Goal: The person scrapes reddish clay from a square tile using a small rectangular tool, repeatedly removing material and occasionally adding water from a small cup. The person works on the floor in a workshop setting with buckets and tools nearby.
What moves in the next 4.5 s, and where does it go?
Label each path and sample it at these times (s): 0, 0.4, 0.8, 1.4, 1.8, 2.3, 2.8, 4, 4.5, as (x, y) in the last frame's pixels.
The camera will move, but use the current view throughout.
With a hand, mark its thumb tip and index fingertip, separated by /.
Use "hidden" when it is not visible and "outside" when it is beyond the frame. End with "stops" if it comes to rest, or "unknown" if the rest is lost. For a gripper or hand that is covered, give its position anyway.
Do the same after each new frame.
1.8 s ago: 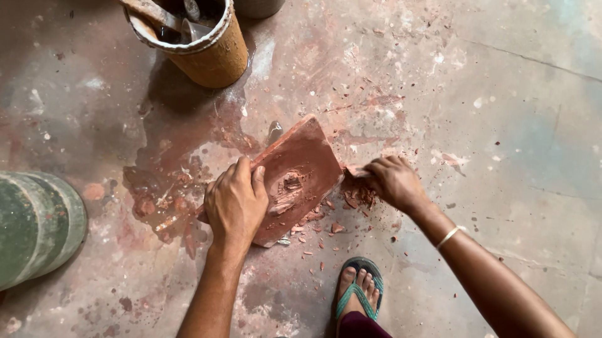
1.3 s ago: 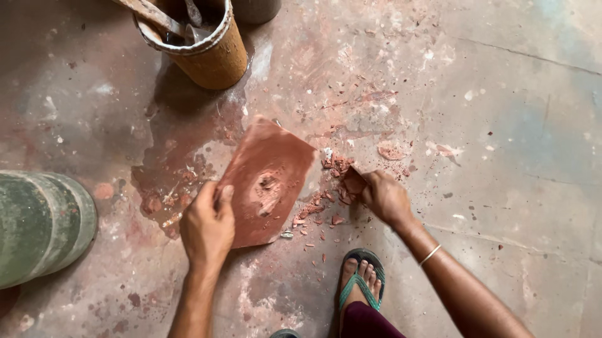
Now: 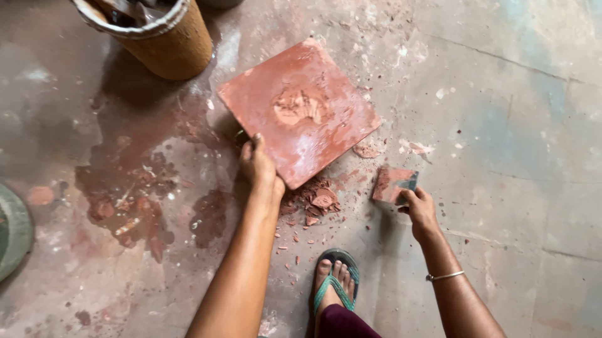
square reddish tile: (300, 111) (310, 106) stops
small clear plastic cup: (150, 14) (150, 14) (150, 14) (150, 14) (150, 14) (150, 14) (150, 14) outside (258, 75)
bunch of reddish clay scraps: (314, 199) (314, 199) (294, 202) (304, 197) (308, 200) (301, 200) (305, 202) (318, 204) (330, 215)
left hand: (257, 134)/(261, 132) (278, 123)/(274, 125) (245, 163)/(240, 158) (254, 209)/(252, 202) (269, 215)/(267, 209) (270, 206)/(269, 202) (151, 71)/(147, 62) outside (246, 66)/(250, 64)
right hand: (403, 189)/(399, 189) (365, 210)/(377, 187) (293, 214)/(303, 178) (275, 226)/(275, 210) (297, 223)/(283, 197) (303, 208)/(302, 205) (304, 199)/(301, 198) (316, 208)/(316, 209) (329, 225)/(329, 225)

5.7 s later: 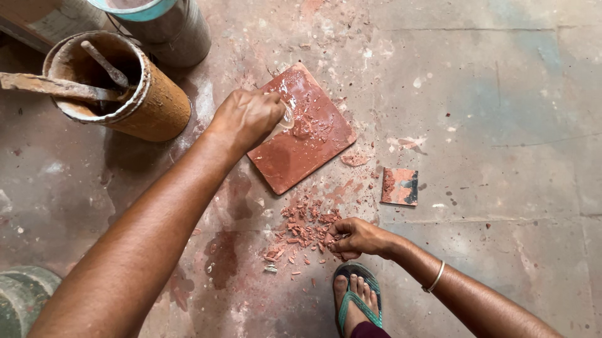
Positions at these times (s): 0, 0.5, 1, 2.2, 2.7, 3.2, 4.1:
small clear plastic cup: (280, 118) (293, 105) (285, 98) (185, 210) (187, 217) stops
bunch of reddish clay scraps: (339, 242) (332, 233) (333, 235) (106, 70) hidden hidden hidden
left hand: (262, 109)/(264, 113) (275, 100)/(273, 105) (264, 89)/(260, 92) (206, 224)/(202, 222) (242, 244)/(215, 234) (299, 260)/(284, 233) (292, 236)/(291, 231)
right hand: (331, 248)/(330, 246) (328, 242)/(328, 241) (329, 240)/(328, 240) (106, 13)/(132, 46) (277, 170)/(274, 152) (302, 248)/(309, 196) (321, 244)/(298, 239)

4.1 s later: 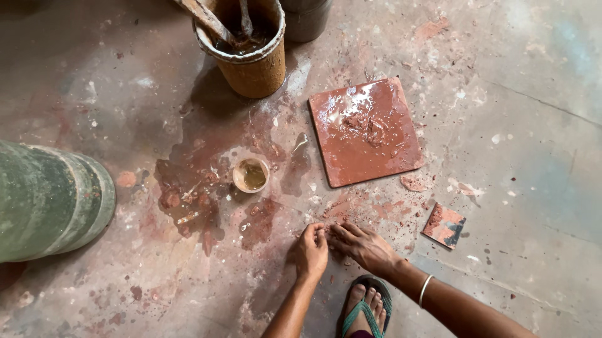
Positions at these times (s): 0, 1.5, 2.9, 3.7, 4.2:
small whitish chip: hidden (191, 243) (168, 241) stops
left hand: (320, 232)/(320, 227) (208, 238)/(182, 243) (295, 242)/(296, 233) (309, 222)/(314, 216) (298, 235)/(305, 228)
right hand: (348, 249)/(328, 236) (280, 43)/(273, 11) (362, 254)/(347, 241) (300, 35)/(282, 7) (380, 256)/(402, 222)

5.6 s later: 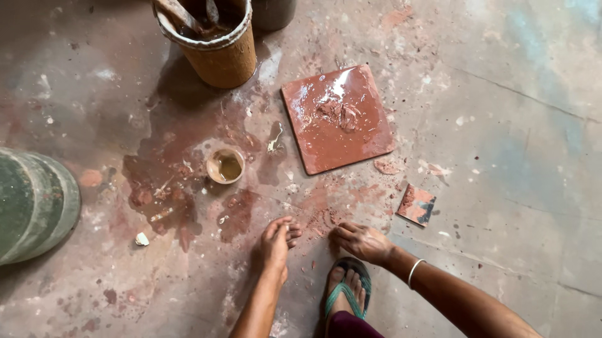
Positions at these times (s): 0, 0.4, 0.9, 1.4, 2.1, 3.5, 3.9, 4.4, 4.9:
small rectangular metal scraper: (416, 205) (416, 205) (416, 205) (416, 205) (416, 205) (416, 205) (419, 208) (413, 208) (371, 138)
small clear plastic cup: (225, 165) (225, 165) (225, 165) (225, 165) (225, 165) (360, 117) (350, 120) (319, 112) (304, 109)
left hand: (283, 226)/(290, 220) (268, 219)/(273, 212) (254, 150)/(269, 144) (260, 95)/(300, 91) (274, 57)/(279, 62) (373, 142)/(353, 82) (364, 143)/(342, 84) (335, 132)/(312, 82) (317, 127)/(299, 81)
right hand: (345, 246)/(335, 239) (306, 135)/(299, 127) outside (334, 136)/(343, 101) (309, 102)/(304, 92) (384, 137)/(380, 118) (424, 221)/(435, 192) (418, 207)/(418, 207) (380, 134)/(383, 133)

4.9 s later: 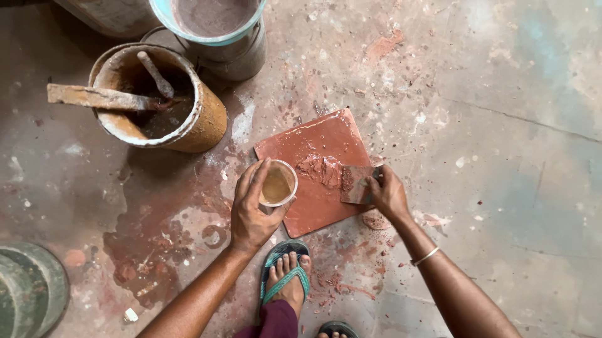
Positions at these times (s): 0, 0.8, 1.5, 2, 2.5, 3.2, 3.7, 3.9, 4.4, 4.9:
small rectangular metal scraper: (360, 184) (381, 168) (390, 206) (387, 212) (374, 214) (361, 210) (364, 193) (371, 180) (346, 171) (358, 151)
small clear plastic cup: (275, 183) (238, 160) (266, 164) (291, 165) (289, 168) (295, 173) (283, 178) (280, 181) (274, 186) (275, 181)
left hand: (292, 199)/(265, 158) (265, 185)/(208, 124) (286, 182)/(247, 135) (307, 184)/(275, 136) (304, 188)/(273, 139) (309, 193)/(279, 145) (300, 197)/(266, 151) (296, 200)/(263, 155) (289, 203)/(257, 160) (289, 200)/(258, 155)
right hand: (371, 175)/(375, 172) (392, 161)/(392, 153) (404, 207)/(407, 206) (398, 215)/(399, 209) (387, 214)/(389, 211) (375, 208)/(375, 201) (379, 189)/(379, 180) (380, 181)/(379, 175) (360, 156)/(358, 149) (366, 150)/(364, 147)

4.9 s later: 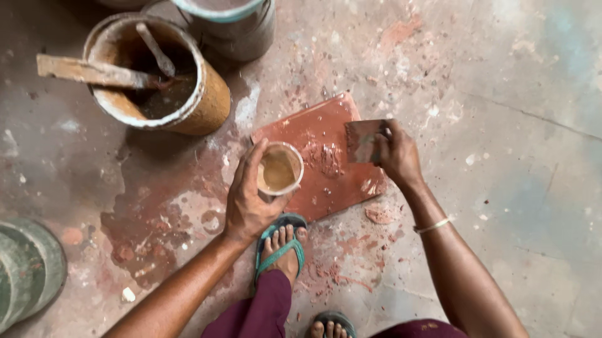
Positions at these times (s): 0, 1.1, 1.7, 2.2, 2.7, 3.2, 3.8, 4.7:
small rectangular metal scraper: (366, 141) (353, 162) (357, 161) (360, 162) (355, 163) (361, 156) (347, 158) (321, 157)
small clear plastic cup: (278, 169) (280, 167) (279, 170) (283, 169) (282, 167) (279, 164) (271, 160) (266, 155)
left hand: (292, 189)/(262, 141) (294, 186)/(251, 133) (292, 190)/(256, 134) (297, 192)/(261, 137) (297, 189)/(261, 134) (292, 188)/(259, 131) (284, 185)/(246, 130) (279, 179)/(238, 124)
right hand: (374, 140)/(372, 137) (369, 144)/(372, 137) (375, 147)/(380, 138) (372, 159)/(370, 154) (375, 152)/(376, 153) (372, 152)/(372, 148) (359, 151)/(358, 150) (335, 140)/(339, 134)

